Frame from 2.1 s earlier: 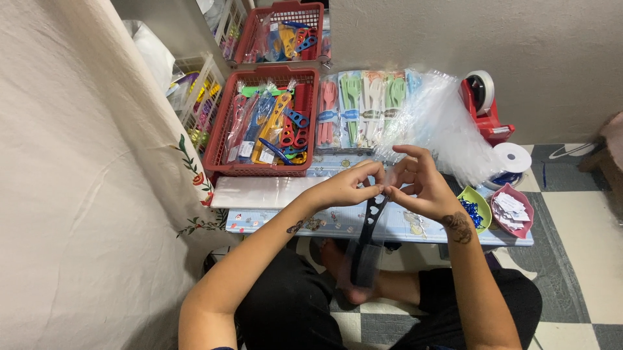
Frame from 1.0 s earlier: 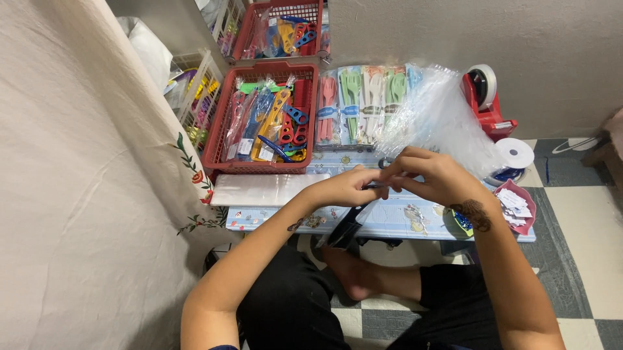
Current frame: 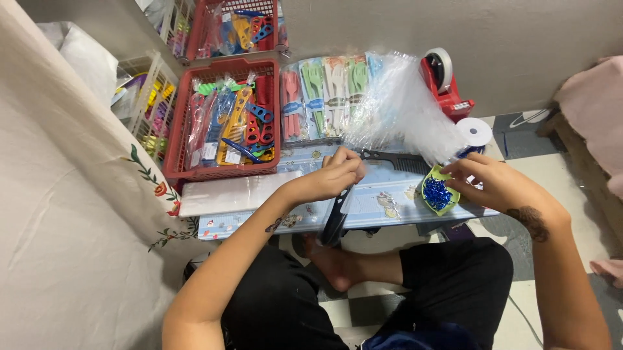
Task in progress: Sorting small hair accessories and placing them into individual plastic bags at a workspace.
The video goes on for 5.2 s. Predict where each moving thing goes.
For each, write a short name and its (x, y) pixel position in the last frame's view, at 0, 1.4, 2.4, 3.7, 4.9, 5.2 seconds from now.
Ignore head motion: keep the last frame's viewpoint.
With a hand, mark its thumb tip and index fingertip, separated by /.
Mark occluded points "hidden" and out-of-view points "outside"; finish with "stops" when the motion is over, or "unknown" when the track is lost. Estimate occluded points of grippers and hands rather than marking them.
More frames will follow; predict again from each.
black comb in clear plastic bag: (335, 218) (366, 217) (369, 216) (353, 220) (351, 214) (349, 214)
small white paper label: hidden hidden hidden (487, 179) (388, 143) (394, 154)
left hand: (354, 178)/(359, 183) (356, 193)/(367, 189) (362, 194)/(374, 186) (363, 198)/(358, 199) (364, 195)/(360, 195) (367, 192)/(363, 193)
right hand: (452, 187)/(449, 175) (456, 181)/(446, 173) (402, 222)/(394, 192) (495, 192)/(491, 176) (402, 146)/(403, 128) (408, 157)/(400, 145)

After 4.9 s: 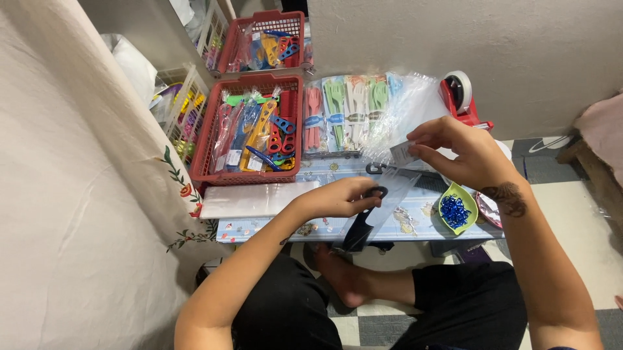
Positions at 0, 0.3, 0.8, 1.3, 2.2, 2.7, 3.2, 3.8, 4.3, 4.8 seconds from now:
black comb in clear plastic bag: (363, 221) (362, 220) (366, 219) (379, 213) (369, 225) (339, 226) (343, 232) (351, 240) (342, 251) (340, 247)
small white paper label: (402, 153) (408, 163) (389, 175) (394, 190) (343, 224) (317, 242) (327, 245) (340, 263) (324, 271) (318, 263)
left hand: (377, 203)/(373, 203) (380, 199)/(375, 201) (380, 197)/(381, 201) (381, 200)/(381, 189) (378, 194)/(377, 190) (374, 196)/(385, 187) (387, 218)/(378, 208) (382, 213)/(379, 222) (378, 226)/(376, 238) (384, 225)/(374, 235)
right hand: (416, 157)/(417, 139) (421, 167)/(414, 155) (406, 180)/(395, 159) (404, 175)/(390, 155) (391, 194)/(392, 184) (389, 202)/(383, 170) (392, 200)/(388, 204) (408, 211)/(372, 201) (394, 217)/(401, 218) (399, 221)/(403, 222)

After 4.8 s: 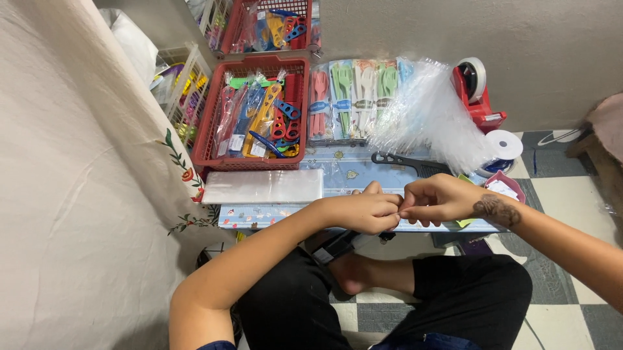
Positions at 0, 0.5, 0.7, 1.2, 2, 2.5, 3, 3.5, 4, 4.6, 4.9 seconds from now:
black comb in clear plastic bag: (345, 240) (354, 248) (350, 250) (348, 234) (385, 248) (388, 257) (406, 259) (412, 279) (391, 229) stops
small white paper label: (322, 256) (333, 270) (328, 272) (353, 278) (390, 288) (391, 295) (421, 289) (427, 311) hidden hidden hidden
left hand: (392, 219)/(380, 230) (396, 207)/(391, 226) (389, 219)/(392, 234) (392, 209)/(375, 215) (387, 188)/(407, 197) (395, 206)/(420, 201) (399, 215)/(387, 198) (393, 225)/(395, 222) (383, 204)/(377, 201) (382, 199)/(373, 196) (382, 198)/(374, 196)
right hand: (408, 216)/(411, 217) (427, 219)/(404, 203) (419, 232)/(403, 217) (412, 203)/(409, 203) (391, 221)/(387, 225) (397, 225)/(380, 221) (393, 221)/(389, 222) (396, 234)/(391, 243) (468, 196)/(467, 183) (467, 199)/(462, 187) (459, 196)/(459, 187)

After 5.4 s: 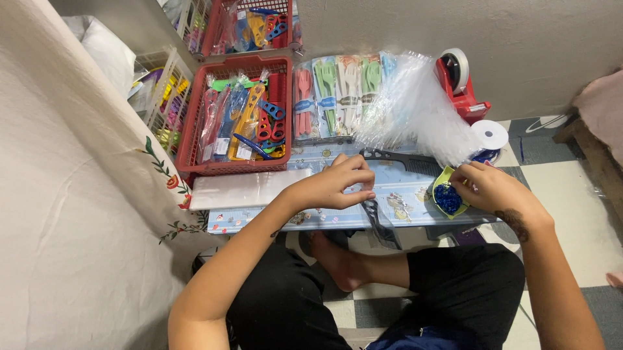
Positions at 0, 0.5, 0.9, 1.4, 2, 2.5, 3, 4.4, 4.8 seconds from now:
shiny blue twist tie: hidden hidden hidden hidden hidden hidden (463, 197) (371, 215) (373, 203)
right hand: (459, 189)/(460, 181) (462, 189)/(461, 180) (461, 187)/(462, 178) (460, 187)/(462, 179) (465, 189)/(464, 182) (459, 204)/(456, 192) (470, 201)/(472, 187) (381, 217)/(396, 208) (386, 207)/(401, 201)

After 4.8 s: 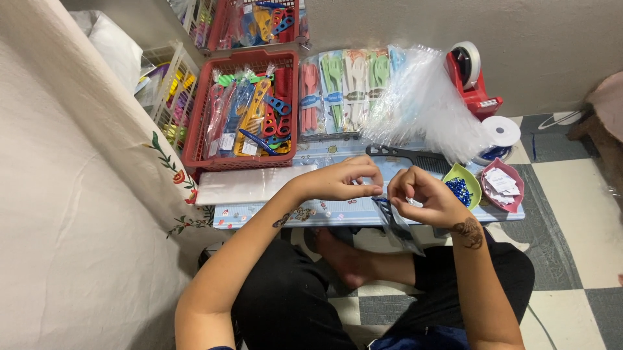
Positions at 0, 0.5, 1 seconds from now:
right hand: (394, 204)/(410, 199) (393, 197)/(405, 194) (388, 191)/(399, 190)

